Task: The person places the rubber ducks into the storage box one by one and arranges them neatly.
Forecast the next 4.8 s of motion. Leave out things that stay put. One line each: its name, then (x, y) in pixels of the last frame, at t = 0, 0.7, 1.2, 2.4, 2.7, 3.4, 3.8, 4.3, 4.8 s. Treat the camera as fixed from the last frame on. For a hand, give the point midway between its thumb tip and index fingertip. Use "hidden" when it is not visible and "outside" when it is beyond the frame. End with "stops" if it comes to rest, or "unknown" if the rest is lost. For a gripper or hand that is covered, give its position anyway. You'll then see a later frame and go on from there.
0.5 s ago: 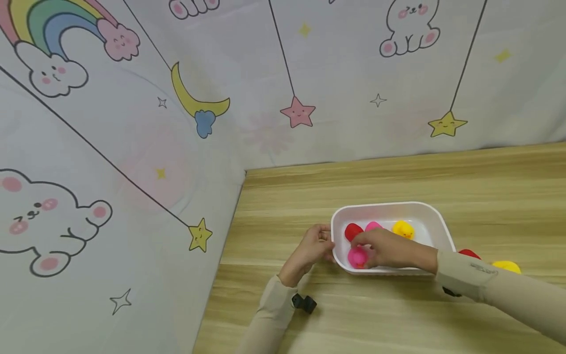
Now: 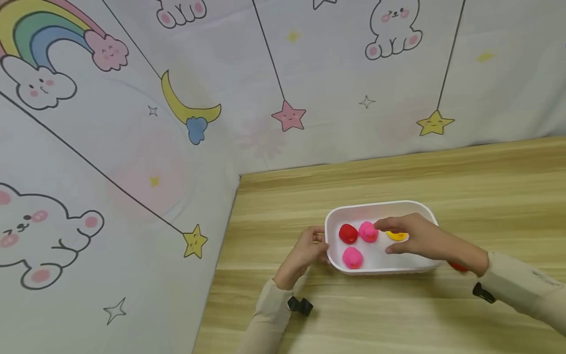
red rubber duck: (458, 265) (458, 265) (458, 265) (472, 239) (467, 233) (432, 225) (399, 228) (382, 248) (380, 255)
right hand: (373, 239) (430, 239) (450, 257) (459, 237) (456, 231) (419, 225) (389, 229) (372, 248) (370, 258)

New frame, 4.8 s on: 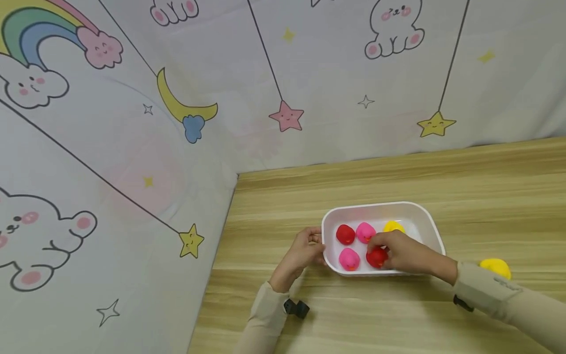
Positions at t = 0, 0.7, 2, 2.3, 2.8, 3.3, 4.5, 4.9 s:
yellow rubber duck: (495, 268) (495, 268) (495, 268) (495, 268) (495, 268) (506, 269) (509, 250) (490, 239)
right hand: (367, 259) (374, 250) (467, 248) (485, 260) (487, 269) (484, 271) (482, 245) (462, 236)

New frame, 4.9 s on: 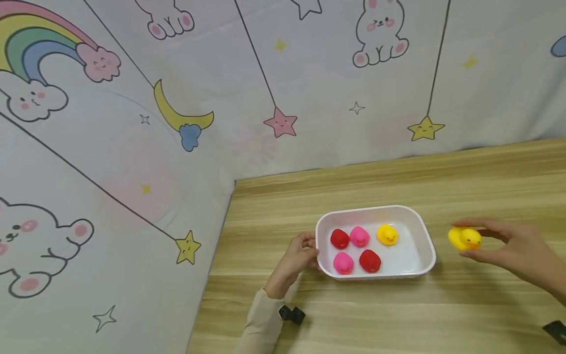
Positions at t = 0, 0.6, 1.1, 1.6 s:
yellow rubber duck: (464, 238) (424, 233) (400, 243) (401, 255)
right hand: (449, 237) (411, 233) (388, 243) (388, 257)

